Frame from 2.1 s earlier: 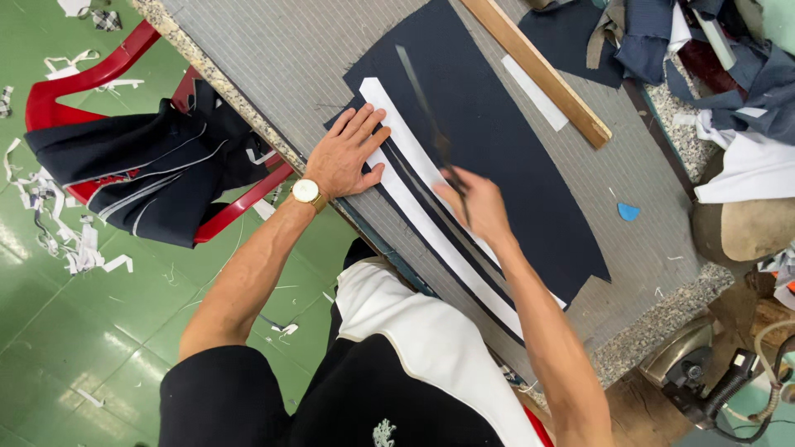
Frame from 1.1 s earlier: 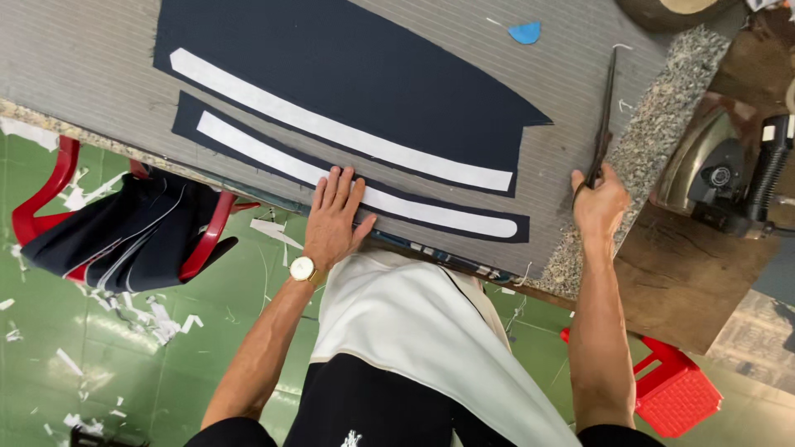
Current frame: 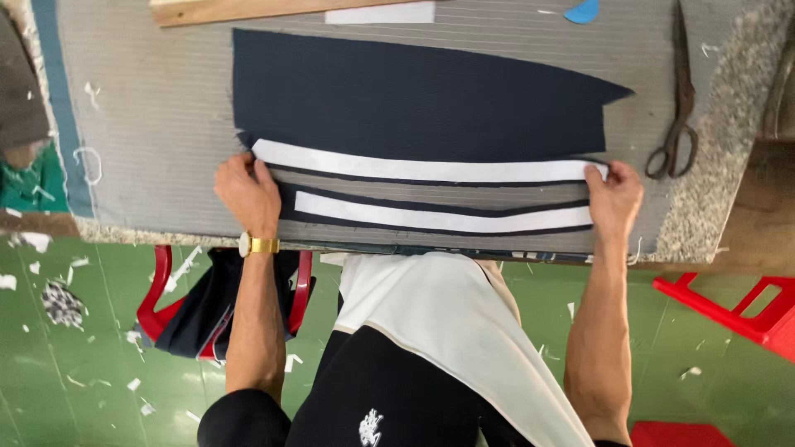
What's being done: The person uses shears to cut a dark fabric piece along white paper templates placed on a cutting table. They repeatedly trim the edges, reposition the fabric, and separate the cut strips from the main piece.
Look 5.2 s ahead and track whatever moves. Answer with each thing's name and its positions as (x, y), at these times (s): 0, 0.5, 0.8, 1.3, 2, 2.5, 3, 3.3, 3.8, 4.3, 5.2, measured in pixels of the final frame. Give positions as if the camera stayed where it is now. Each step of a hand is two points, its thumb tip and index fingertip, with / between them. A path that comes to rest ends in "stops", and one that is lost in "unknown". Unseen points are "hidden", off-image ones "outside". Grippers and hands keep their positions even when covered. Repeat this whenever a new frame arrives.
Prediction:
navy strip with pointed white template: (425, 170) (428, 158) (422, 143) stops
navy strip with round-ended white template: (453, 222) (453, 222) (453, 222) (453, 222) (453, 222) (453, 222) (459, 224) (467, 221) (446, 118) (438, 102) (425, 106)
left hand: (258, 161)/(252, 158) (237, 153)/(238, 155) (245, 126)/(240, 129) (248, 120)/(238, 126) (247, 116)/(236, 124) (247, 130)/(230, 136) (300, 202)/(284, 187) (292, 203)/(290, 198) (235, 92)/(230, 87) (238, 64)/(230, 63) (235, 65)/(228, 63)
right hand: (590, 166)/(601, 165) (610, 168)/(611, 165) (588, 142)/(600, 138) (594, 148)/(607, 137) (602, 137)/(616, 125) (617, 157)/(637, 149) (605, 209)/(629, 193) (608, 221)/(618, 229) (615, 116)/(621, 118) (598, 95)/(608, 100) (606, 116)/(626, 101)

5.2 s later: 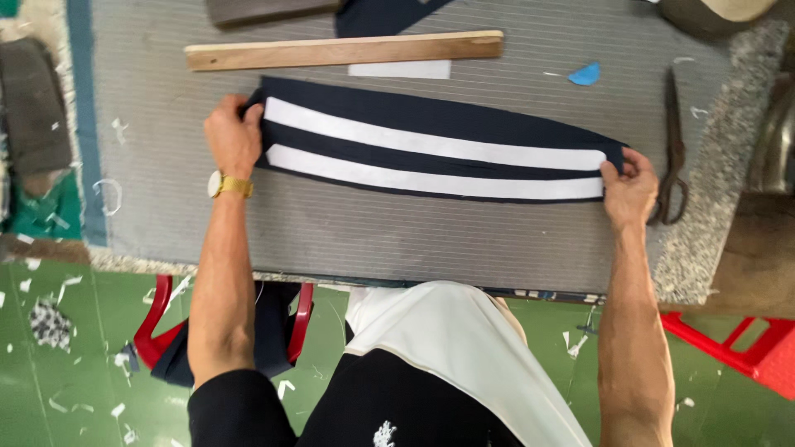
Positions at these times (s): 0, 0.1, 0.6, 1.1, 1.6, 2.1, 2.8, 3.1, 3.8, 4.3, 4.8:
left hand: (258, 106)/(251, 103) (261, 104)/(251, 100) (258, 107)/(250, 105) (258, 107)/(249, 105) (253, 115)/(249, 112) (253, 115)/(247, 117) (250, 113)/(241, 117) stops
right hand: (604, 162)/(622, 149) (606, 167)/(622, 154) (608, 167)/(623, 155) (620, 156)/(636, 145) (606, 158)/(625, 147) stops

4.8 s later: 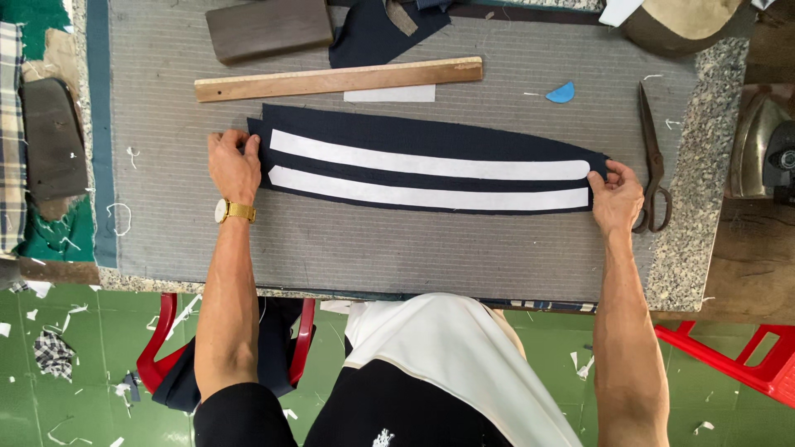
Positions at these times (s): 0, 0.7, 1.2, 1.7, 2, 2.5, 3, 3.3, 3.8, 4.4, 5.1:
navy strip with round-ended white template: (427, 164) (426, 165) (429, 165) (428, 170) (427, 168) (443, 166) (473, 165) (477, 116) (404, 55) stops
left hand: (257, 138)/(248, 142) (255, 138)/(248, 141) (254, 129)/(238, 126) (364, 76)/(358, 62) (360, 135)/(354, 123) (425, 242)/(431, 241) (407, 161)/(426, 155) (293, 92)/(295, 76) (371, 166)/(363, 135) (373, 206)/(367, 179) (375, 219)/(364, 185)
right hand: (592, 174)/(608, 164) (591, 174)/(607, 164) (592, 175)/(608, 165) (591, 176)/(607, 167) (593, 176)/(607, 166) (615, 160)/(628, 148) (660, 170)/(660, 132) (669, 118)/(669, 94) (554, 162)/(556, 150) (569, 197)/(583, 181) (567, 201)/(579, 185)

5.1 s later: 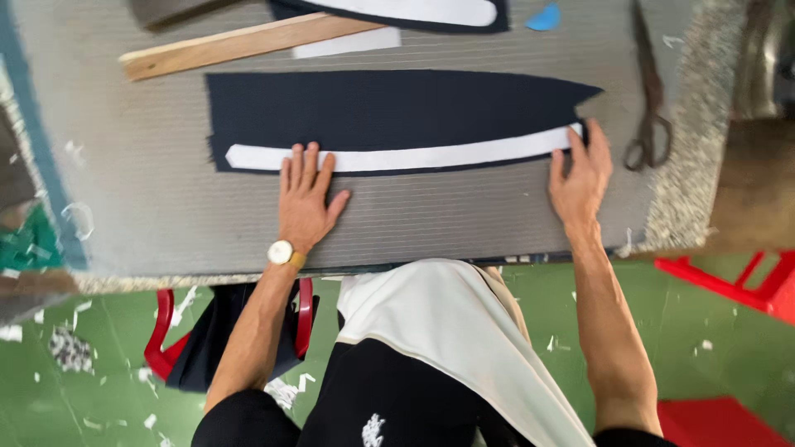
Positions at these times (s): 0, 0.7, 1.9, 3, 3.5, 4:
left hand: (350, 192)/(333, 156) (321, 189)/(293, 153) (328, 189)/(301, 153) (327, 189)/(302, 153) (334, 189)/(307, 154) (448, 192)/(430, 162)
right hand: (557, 149)/(569, 130) (543, 163)/(560, 140) (572, 159)/(579, 143) (571, 158)/(584, 138) (569, 157)/(584, 139) (578, 157)/(589, 141)

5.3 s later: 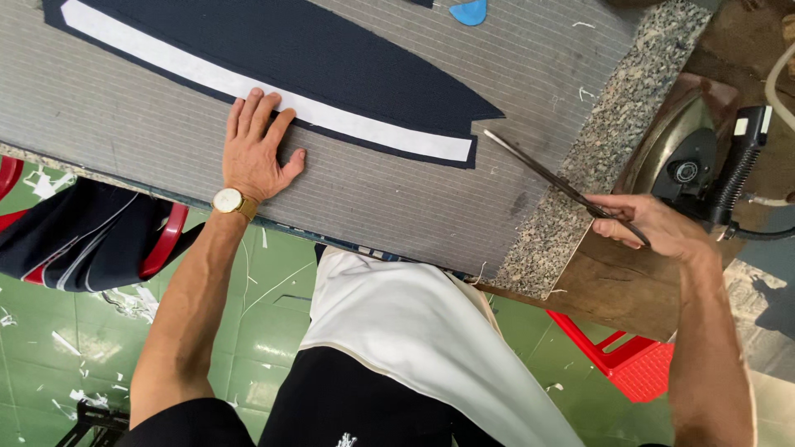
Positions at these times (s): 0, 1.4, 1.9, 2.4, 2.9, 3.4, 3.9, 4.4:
large dark metal shears: (571, 192) (548, 147) stops
right hand: (592, 226)/(580, 197) (572, 181)/(572, 150) (573, 181)/(573, 150) (573, 181)/(574, 152) (573, 182)/(573, 154) (575, 187)/(576, 158) (570, 183)/(570, 154) (572, 182)/(571, 152)

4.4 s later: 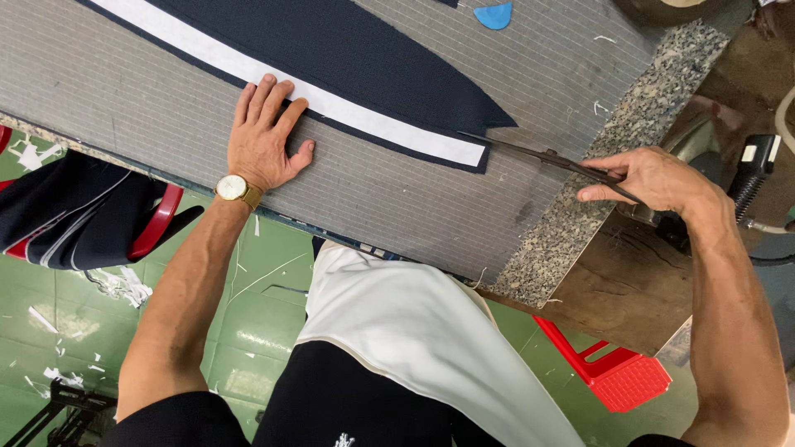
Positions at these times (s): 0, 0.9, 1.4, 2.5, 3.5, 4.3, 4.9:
large dark metal shears: (554, 159) (555, 158) (537, 157) (500, 153) (438, 133) (411, 124) (370, 107)
left hand: (314, 140)/(305, 102) (313, 141)/(305, 103) (313, 140)/(304, 102) (309, 140)/(301, 100) (309, 140)/(303, 101) (306, 141)/(302, 102) (190, 89)/(167, 40)
right hand: (580, 196)/(580, 165) (579, 193)/(580, 168) (557, 194)/(556, 166) (515, 186)/(517, 169) (452, 169)/(466, 147) (425, 162)/(437, 141) (376, 143)/(394, 135)

